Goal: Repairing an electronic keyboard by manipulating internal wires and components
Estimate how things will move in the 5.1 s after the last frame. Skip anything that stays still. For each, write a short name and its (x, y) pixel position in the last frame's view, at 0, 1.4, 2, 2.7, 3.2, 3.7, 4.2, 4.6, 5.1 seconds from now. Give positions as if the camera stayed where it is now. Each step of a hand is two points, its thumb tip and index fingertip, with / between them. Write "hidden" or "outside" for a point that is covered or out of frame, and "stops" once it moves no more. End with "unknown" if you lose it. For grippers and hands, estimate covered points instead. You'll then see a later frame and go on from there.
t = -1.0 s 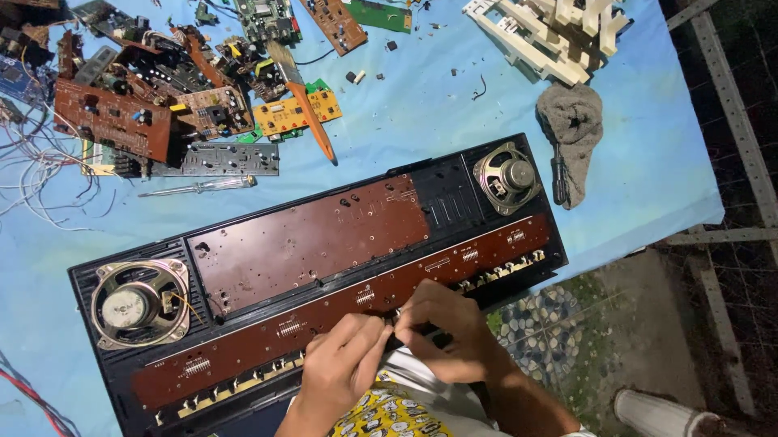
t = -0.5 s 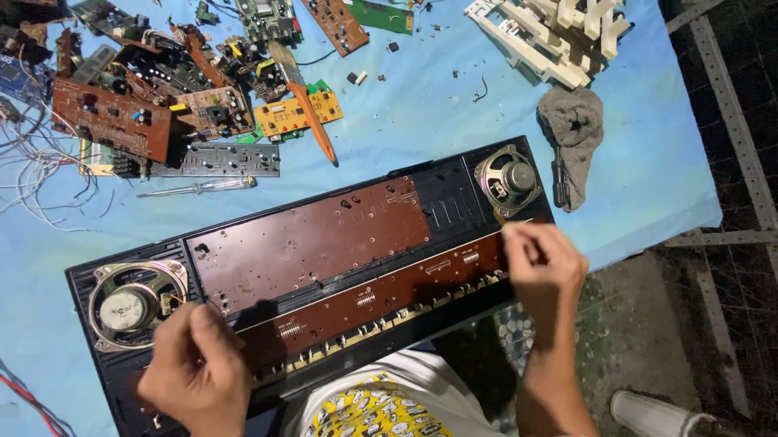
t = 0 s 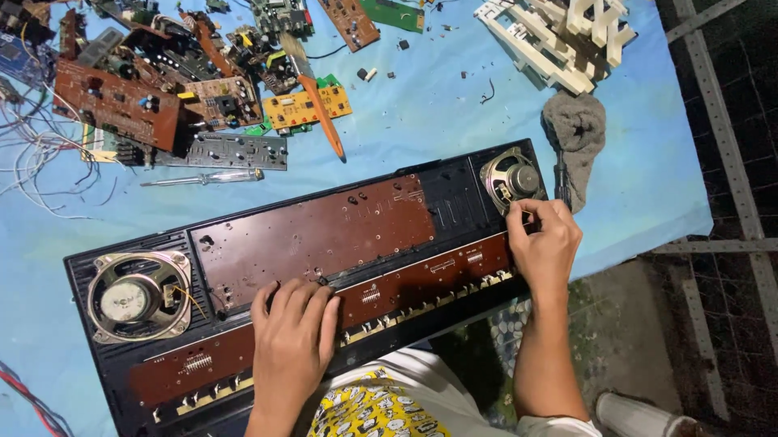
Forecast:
thin yellow wire: (511, 204) (508, 201) (509, 215) (502, 226) (493, 220) (490, 218) (484, 216) (480, 204) (478, 189)
left hand: (335, 304)/(328, 293) (332, 305)/(328, 295) (332, 305)/(328, 297) (330, 305)/(327, 295) (329, 304)/(325, 297) (404, 272)/(394, 243) (491, 227)/(474, 230) (465, 214)/(465, 222) (460, 202)/(469, 186)
right hand: (516, 207)/(522, 208) (513, 200)/(518, 201) (517, 230)/(521, 224) (506, 216)/(508, 214) (510, 203)/(508, 202) (507, 202)/(505, 198) (500, 198)/(499, 197) (495, 194)/(491, 191) (494, 178)/(491, 178)

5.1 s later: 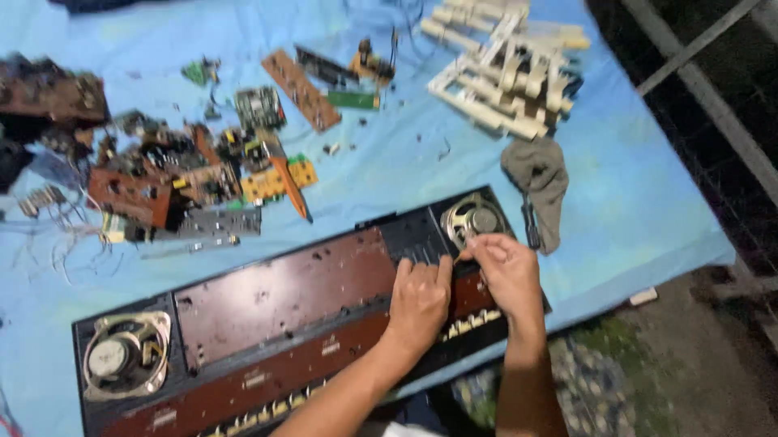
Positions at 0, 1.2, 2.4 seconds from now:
left hand: (442, 270)/(448, 254) (446, 257)/(446, 260) (316, 354)/(290, 318)

